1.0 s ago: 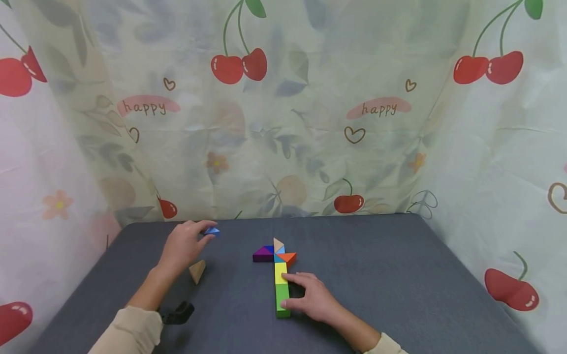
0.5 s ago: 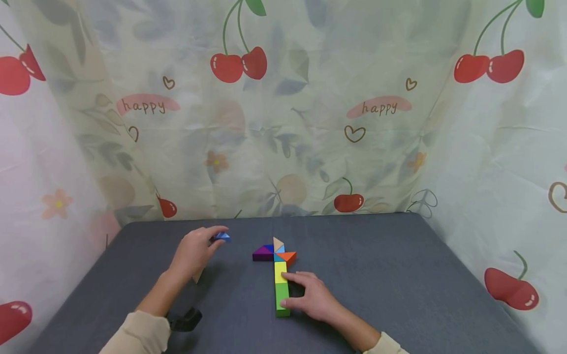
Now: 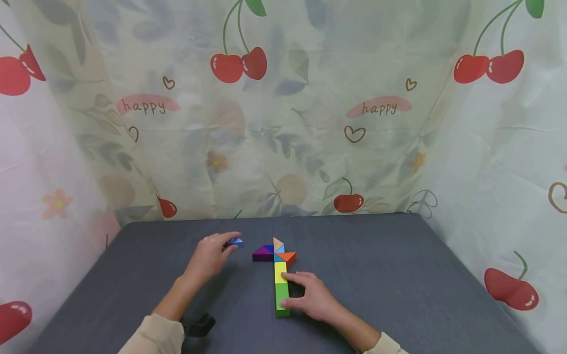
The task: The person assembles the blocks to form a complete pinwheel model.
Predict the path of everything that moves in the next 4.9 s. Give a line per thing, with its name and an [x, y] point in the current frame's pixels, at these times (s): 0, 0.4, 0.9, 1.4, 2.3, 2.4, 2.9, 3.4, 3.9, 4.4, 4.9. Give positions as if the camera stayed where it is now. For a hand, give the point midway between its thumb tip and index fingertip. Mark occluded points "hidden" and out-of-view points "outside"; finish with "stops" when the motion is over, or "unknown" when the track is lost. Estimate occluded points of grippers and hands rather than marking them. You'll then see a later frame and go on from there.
small light blue triangular block: [237, 242] [246, 250] [255, 263] [262, 267] [263, 266] [263, 266] [266, 263] [267, 261] stops
left hand: [242, 239] [250, 246] [258, 258] [264, 263] [263, 264] [263, 264] [266, 261] stops

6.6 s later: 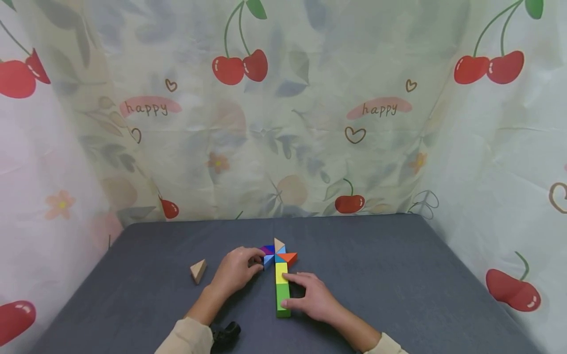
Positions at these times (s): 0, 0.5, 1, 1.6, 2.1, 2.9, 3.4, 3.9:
left hand: [265, 258] [253, 256] [231, 253] [213, 262] [206, 266] [206, 267] [209, 267] [214, 264]

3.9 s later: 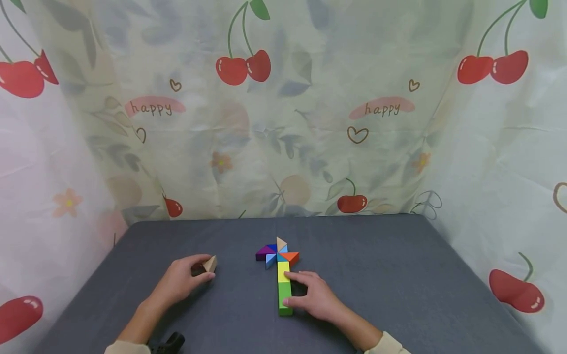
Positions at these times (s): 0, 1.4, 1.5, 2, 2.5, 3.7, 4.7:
natural wood triangular block: [210, 265] [243, 261] [246, 260] [258, 259] [267, 261] [267, 270] [268, 268]
left hand: [217, 262] [247, 259] [250, 259] [261, 259] [270, 260] [271, 270] [270, 268]

